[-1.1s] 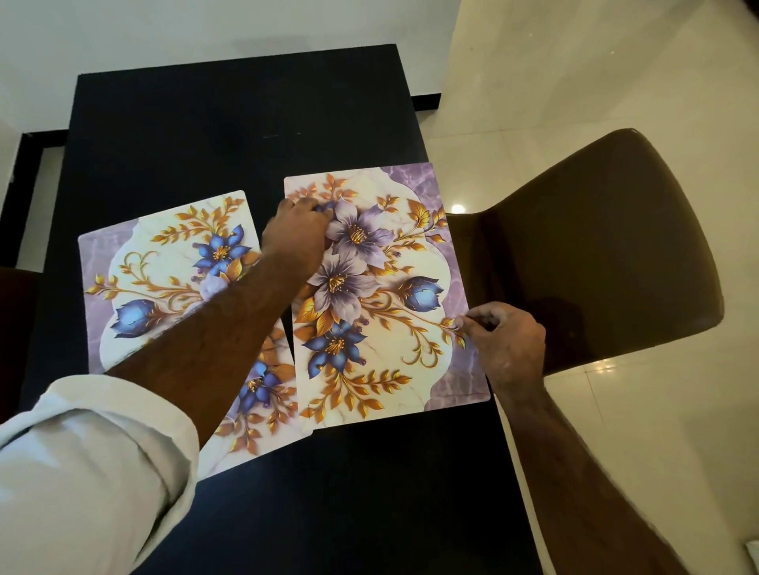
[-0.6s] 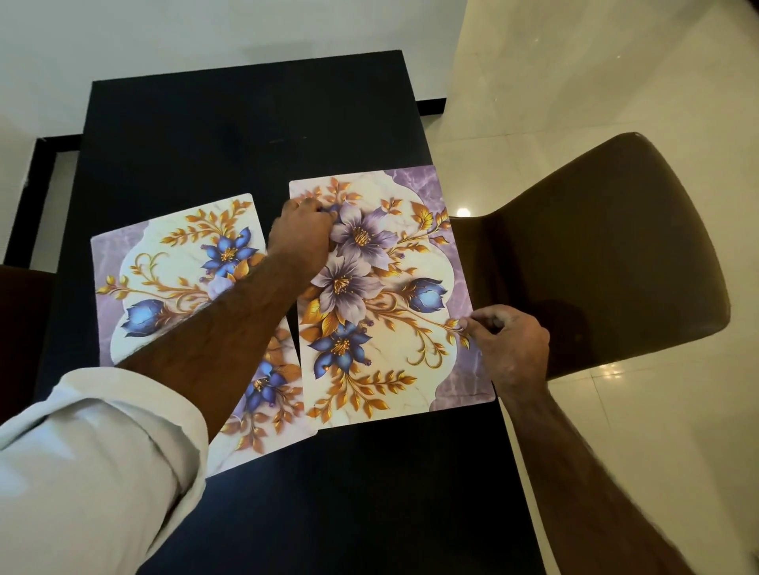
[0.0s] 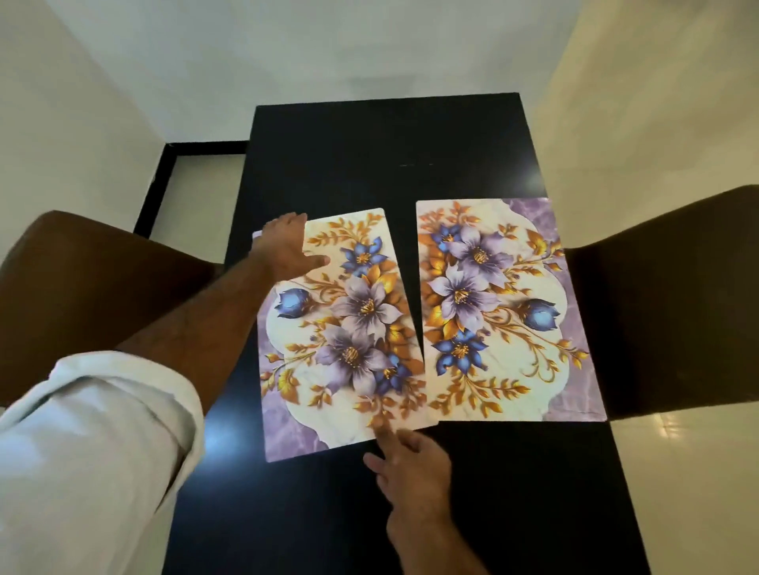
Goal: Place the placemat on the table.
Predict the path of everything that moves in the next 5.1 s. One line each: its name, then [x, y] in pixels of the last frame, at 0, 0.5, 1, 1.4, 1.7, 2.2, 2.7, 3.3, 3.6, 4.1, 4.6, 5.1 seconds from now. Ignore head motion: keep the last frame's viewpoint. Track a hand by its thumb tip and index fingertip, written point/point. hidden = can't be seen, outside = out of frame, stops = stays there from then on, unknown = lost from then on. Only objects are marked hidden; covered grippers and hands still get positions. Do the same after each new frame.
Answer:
purple floral placemat: [342, 332] [326, 331] [277, 296] [289, 312] [290, 312] [291, 309] [292, 314] [291, 311] [290, 312] [290, 310] stops
left hand: [327, 260]/[303, 221] [279, 234]/[281, 231] [221, 201]/[229, 200] [269, 206]/[273, 207] [274, 209]/[273, 206] [231, 244]/[222, 241] [233, 244]/[225, 242] [233, 240]/[225, 242] [237, 241]/[228, 243] [237, 240]/[229, 243] stops
right hand: [369, 423]/[382, 436] [351, 419]/[347, 437] [359, 386]/[359, 383] [325, 413]/[333, 413] [329, 407]/[339, 408] [334, 405]/[349, 403] [331, 415]/[344, 412] [335, 412]/[347, 408] [339, 408]/[349, 407] [344, 406]/[353, 410] stops

